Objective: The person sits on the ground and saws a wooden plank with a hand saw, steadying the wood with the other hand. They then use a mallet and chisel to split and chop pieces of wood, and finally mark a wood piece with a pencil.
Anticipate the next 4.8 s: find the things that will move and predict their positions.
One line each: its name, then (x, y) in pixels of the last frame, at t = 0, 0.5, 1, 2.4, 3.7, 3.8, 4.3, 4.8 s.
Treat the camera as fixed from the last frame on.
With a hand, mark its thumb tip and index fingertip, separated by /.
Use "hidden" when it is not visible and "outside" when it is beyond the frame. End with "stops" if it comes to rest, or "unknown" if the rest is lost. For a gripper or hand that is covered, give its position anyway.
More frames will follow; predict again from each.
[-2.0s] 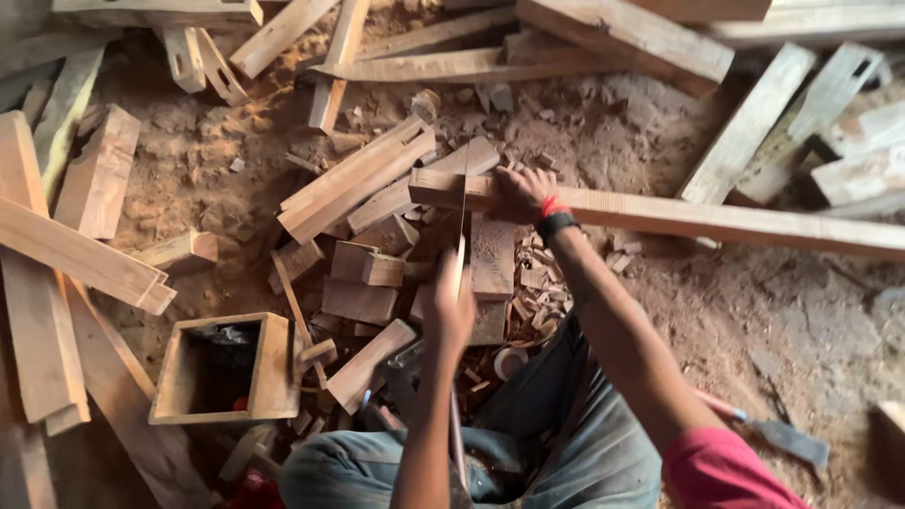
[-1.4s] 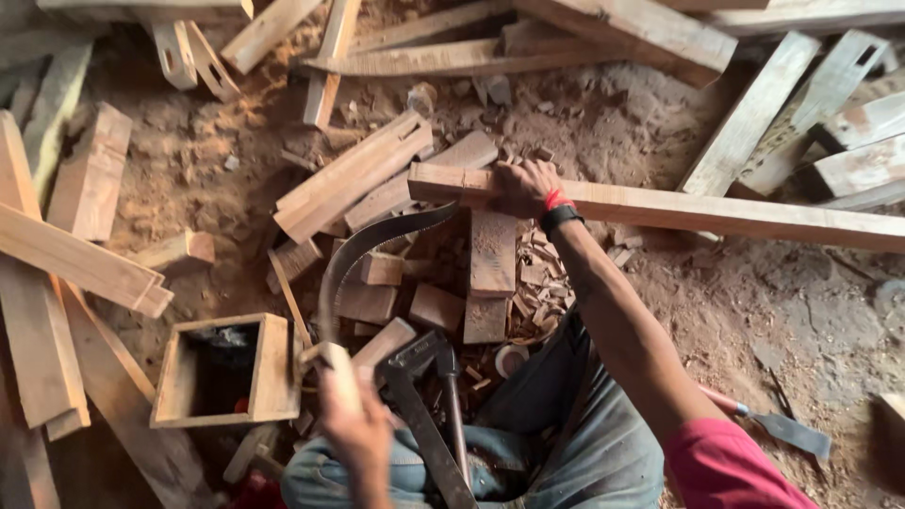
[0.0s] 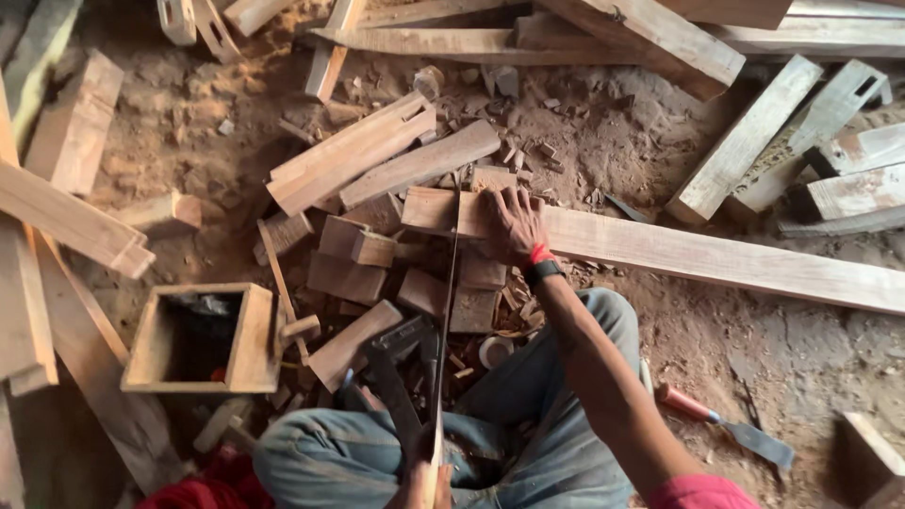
hand saw with pale handle: (445, 339) (438, 328) (445, 337) (460, 230) (466, 192) (452, 273) (417, 329) (420, 293)
long wooden plank: (672, 252) (680, 252) (674, 264) (674, 261) (688, 264) (684, 262) (719, 286) (713, 275)
left hand: (439, 442)/(430, 419) (424, 437)/(417, 420) (436, 456)/(429, 439) (467, 268)/(459, 253) (468, 261)/(460, 241) (454, 353)/(450, 333) (415, 425)/(401, 403) (421, 408)/(410, 399)
right hand: (474, 245)/(494, 180) (482, 237)/(489, 168) (471, 245)/(496, 197) (505, 218)/(484, 167) (478, 240)/(492, 184) (482, 238)/(492, 179) (505, 249)/(510, 209) (496, 233)/(513, 170)

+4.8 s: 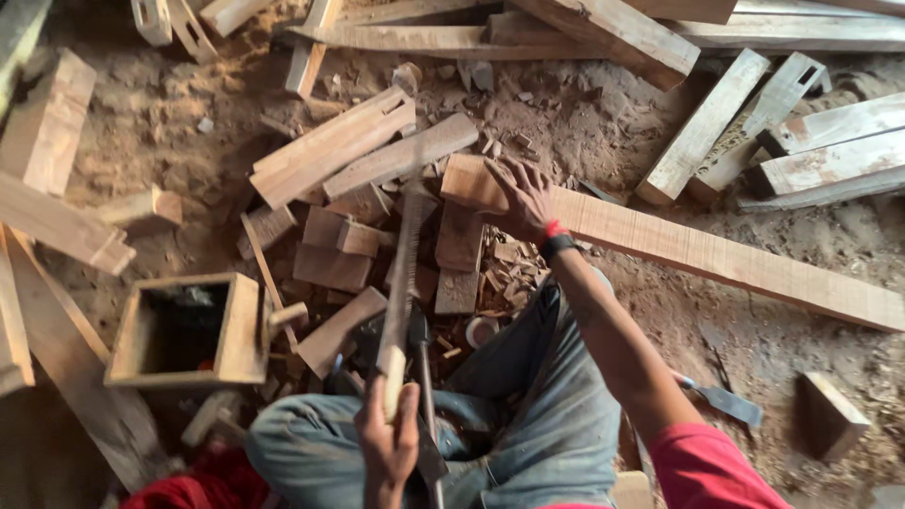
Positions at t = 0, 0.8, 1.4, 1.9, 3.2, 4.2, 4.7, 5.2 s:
hand saw with pale handle: (404, 276) (461, 190) (464, 163) (463, 187) (459, 184) (461, 175) (422, 321) (447, 213)
long wooden plank: (679, 246) (674, 240) (670, 239) (666, 240) (651, 238) (661, 241) (644, 236) (659, 240)
left hand: (411, 388)/(399, 380) (454, 276)/(449, 273) (458, 243)/(448, 242) (458, 268)/(453, 264) (450, 270)/(449, 265) (460, 247)/(456, 241) (401, 454)/(393, 430) (447, 309)/(434, 284)

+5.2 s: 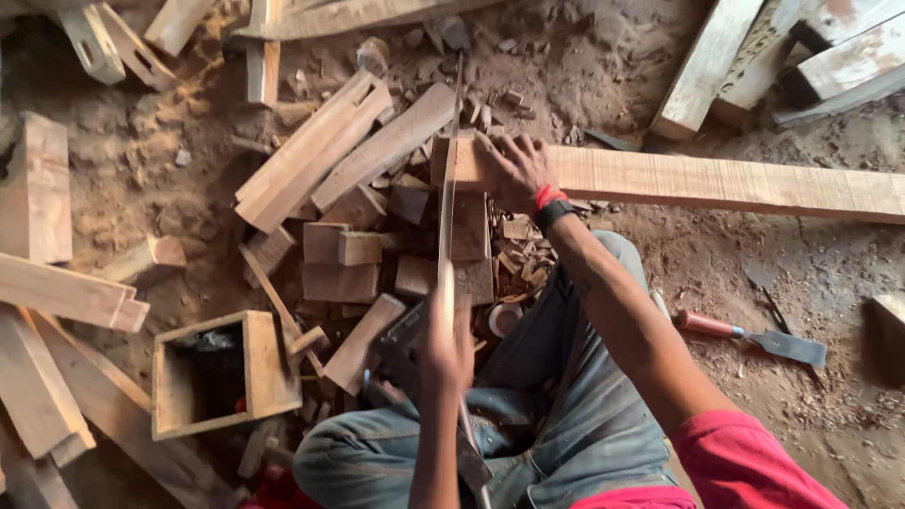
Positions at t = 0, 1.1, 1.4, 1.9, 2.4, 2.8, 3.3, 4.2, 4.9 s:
hand saw with pale handle: (448, 205) (333, 370) (355, 274) (346, 271) (349, 270) (304, 237) (316, 244) stops
long wooden plank: (693, 180) (686, 168) (694, 176) (706, 222) (708, 216) (719, 197) (753, 203) (750, 235) (740, 233)
short wooden block with mortise slot: (470, 215) (470, 215) (470, 215) (470, 215) (470, 215) (470, 215) (426, 199) (417, 209) (417, 209)
metal try square: (403, 361) (403, 361) (403, 361) (403, 361) (403, 361) (403, 361) (403, 361) (425, 395) (331, 341)
left hand: (468, 309)/(450, 284) (403, 449)/(388, 424) (408, 402)/(394, 372) (429, 386)/(406, 355) (427, 386)/(407, 355) (412, 299)/(383, 268) (426, 195)/(396, 194) (422, 367)/(382, 338) (449, 356)/(433, 357)
right hand: (495, 191)/(478, 130) (480, 163)/(477, 125) (495, 177)/(491, 133) (505, 216)/(527, 180) (503, 212)/(531, 178) (542, 197)/(532, 126) (610, 203)/(582, 155) (618, 243)/(606, 207) (694, 326)/(696, 299)

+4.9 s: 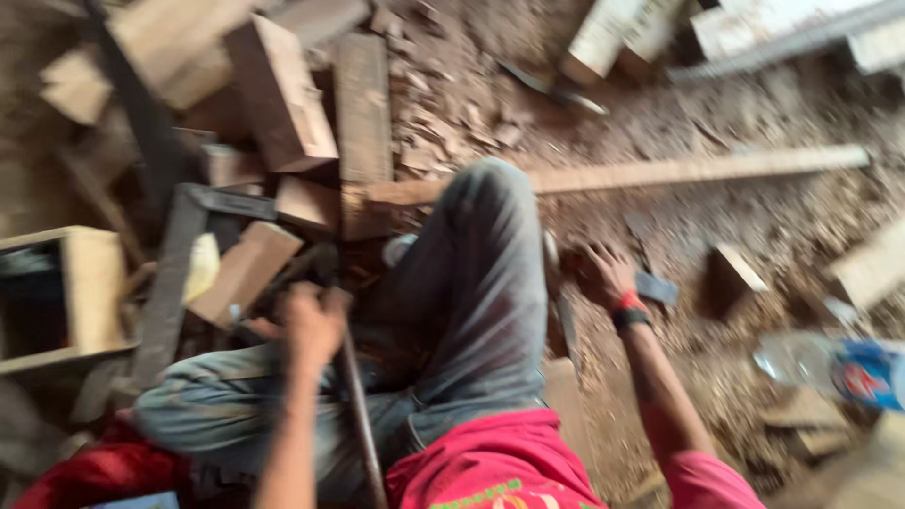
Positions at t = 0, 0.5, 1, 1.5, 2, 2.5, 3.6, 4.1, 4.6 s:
long-handled iron adze hammer: (344, 346) (340, 328) (342, 328) (337, 323) hidden hidden (263, 232) (145, 372) (177, 339)
red-handled wide chisel: (622, 276) (675, 90) (335, 156) (350, 152) (363, 162) (372, 164) hidden (375, 153) (370, 159)
left hand: (332, 292)/(315, 292) (353, 281)/(351, 286) (361, 285)/(355, 289) (362, 290)/(354, 294) (289, 270)/(255, 256) (280, 219)/(257, 226) (365, 267)/(328, 234) (323, 310)/(309, 296) (332, 300)/(321, 283)
right hand: (570, 269)/(575, 244) (713, 82)/(730, 40) (377, 112)/(399, 122) (359, 118)/(373, 120) (346, 147)/(366, 145) (344, 154)/(362, 149) (361, 176)/(364, 136) (366, 111)/(389, 119) (359, 115)/(377, 120)

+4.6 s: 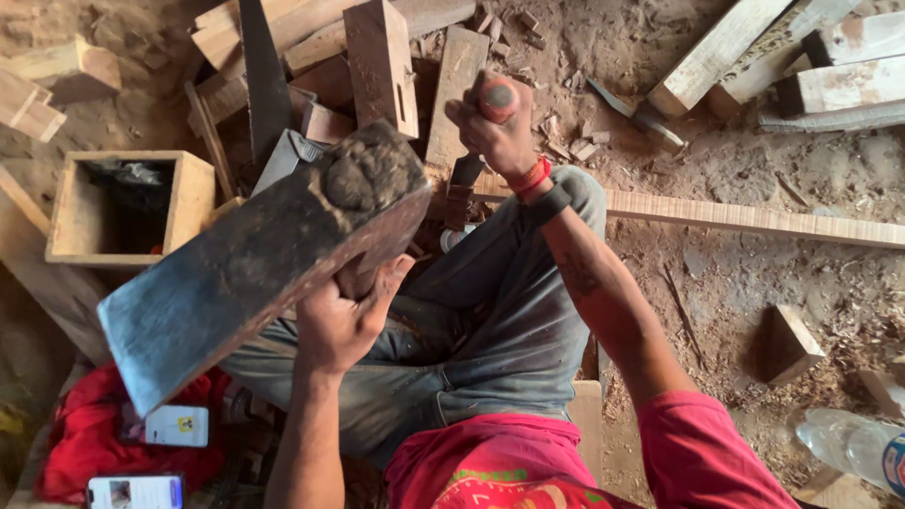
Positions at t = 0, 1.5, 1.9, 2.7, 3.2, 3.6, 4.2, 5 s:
long-handled iron adze hammer: (304, 247) (306, 14) (411, 91) (308, 172) (247, 226) (271, 238) (281, 233) outside
red-handled wide chisel: (481, 136) (462, 151) (459, 156) (442, 170) (503, 109) (489, 114) (482, 119) (468, 124)
left hand: (398, 266)/(391, 249) (406, 107)/(387, 84) (426, 197)/(401, 168) (415, 176)/(409, 156) (347, 185)/(333, 217) (362, 189)/(353, 222) (384, 196)/(372, 217) (398, 58)/(349, 71)
right hand: (454, 104)/(469, 112) (435, 148)/(452, 136) (438, 160)/(442, 149) (424, 160)/(428, 150) (476, 74)/(495, 59) (467, 78)/(476, 78) (456, 89)/(470, 91) (437, 107)/(455, 109)

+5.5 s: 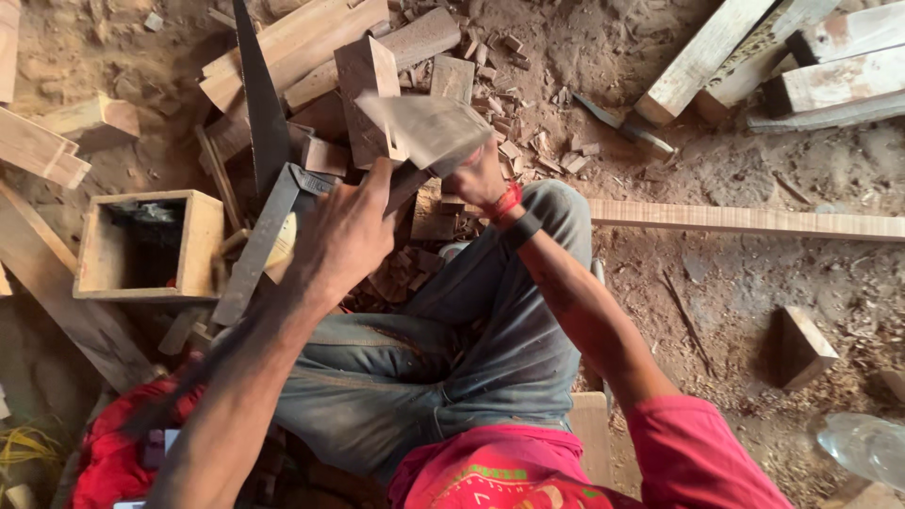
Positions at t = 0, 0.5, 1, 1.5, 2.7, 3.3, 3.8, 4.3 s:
long wooden plank: (672, 216) (672, 216) (672, 216) (672, 216) (710, 197) (704, 186) (703, 186) (674, 192)
long-handled iron adze hammer: (410, 163) (389, 163) (402, 169) (318, 232) (291, 316) (257, 312) (282, 354) (274, 310)
red-handled wide chisel: (455, 184) (458, 175) (461, 181) (549, 60) (676, 167) (668, 150) (667, 146) (503, 125)
left hand: (397, 199)/(391, 154) (392, 200)/(376, 190) (393, 209)/(388, 190) (400, 214)/(398, 193) (356, 244)/(350, 248) (335, 238)/(324, 264) (352, 261)/(337, 280) (354, 232)/(340, 258)
right hand: (435, 170)/(438, 155) (433, 170)/(439, 166) (436, 171)/(441, 143) (524, 63)/(539, 58) (607, 159)/(602, 133) (604, 149)/(602, 138) (596, 148)/(595, 146) (501, 91)/(520, 55)

